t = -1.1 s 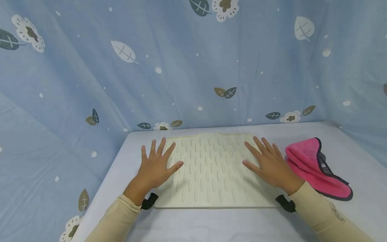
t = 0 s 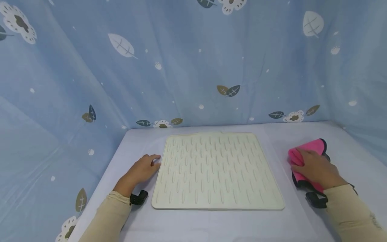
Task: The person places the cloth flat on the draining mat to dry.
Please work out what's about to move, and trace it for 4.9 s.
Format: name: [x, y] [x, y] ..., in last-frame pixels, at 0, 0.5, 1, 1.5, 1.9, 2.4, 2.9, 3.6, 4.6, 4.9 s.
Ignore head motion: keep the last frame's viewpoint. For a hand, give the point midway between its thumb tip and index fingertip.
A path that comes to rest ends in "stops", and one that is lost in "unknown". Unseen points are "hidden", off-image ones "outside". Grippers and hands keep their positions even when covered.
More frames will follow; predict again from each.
pink cloth with black trim: [310, 164] [309, 164] [304, 161] [294, 161] [288, 161] [276, 163] [258, 165] [234, 160] [218, 160] [218, 163]
right hand: [295, 160] [295, 161] [298, 157] [295, 150] [291, 148] [279, 151] [262, 156] [235, 151] [220, 150] [222, 157]

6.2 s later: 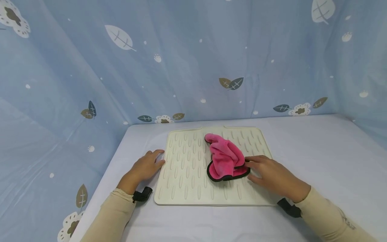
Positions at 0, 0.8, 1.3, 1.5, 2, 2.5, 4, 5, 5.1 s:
pink cloth with black trim: [226, 159] [226, 159] [226, 158] [226, 159] [223, 158] [216, 157] [213, 161] [210, 163] [209, 163]
left hand: [162, 157] [208, 178] [211, 180] [207, 175] [191, 165] [179, 175] [178, 162] [173, 157] [177, 154]

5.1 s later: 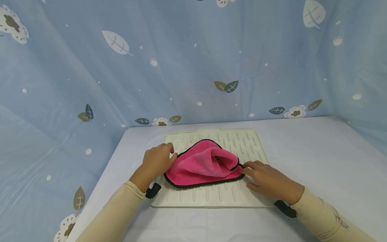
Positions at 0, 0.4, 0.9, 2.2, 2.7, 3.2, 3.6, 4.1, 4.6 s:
left hand: [172, 156] [180, 156] [172, 157] [186, 173] stops
right hand: [244, 181] [244, 181] [244, 180] [240, 173] [227, 160] [225, 136] [225, 136] [226, 141] [232, 148]

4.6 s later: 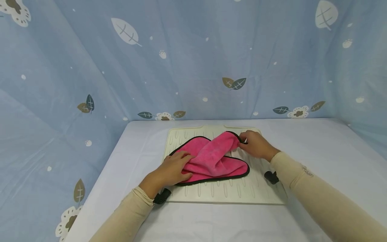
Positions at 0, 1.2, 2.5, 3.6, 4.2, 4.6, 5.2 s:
pink cloth with black trim: [209, 159] [209, 159] [209, 160] [211, 163] [212, 167] stops
left hand: [193, 167] [191, 164] [176, 152] [178, 162] [177, 160] [190, 143] [197, 141]
right hand: [239, 145] [240, 130] [242, 163] [252, 180] [252, 180] [251, 150] [244, 145]

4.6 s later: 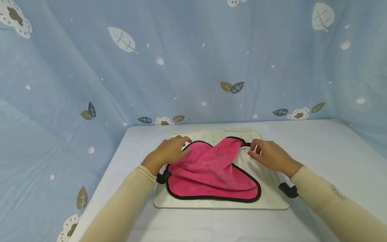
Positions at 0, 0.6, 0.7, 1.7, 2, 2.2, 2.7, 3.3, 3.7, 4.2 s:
pink cloth with black trim: [211, 171] [212, 171] [212, 172] [212, 171] [211, 166] [211, 165] [211, 168] [209, 165] [209, 162] [209, 166]
left hand: [188, 148] [196, 145] [196, 146] [191, 147] [184, 142] [181, 141] [180, 144] [175, 144] [172, 140] [176, 142]
right hand: [250, 154] [243, 148] [243, 149] [247, 146] [250, 142] [250, 140] [243, 146] [245, 136] [243, 127] [238, 139]

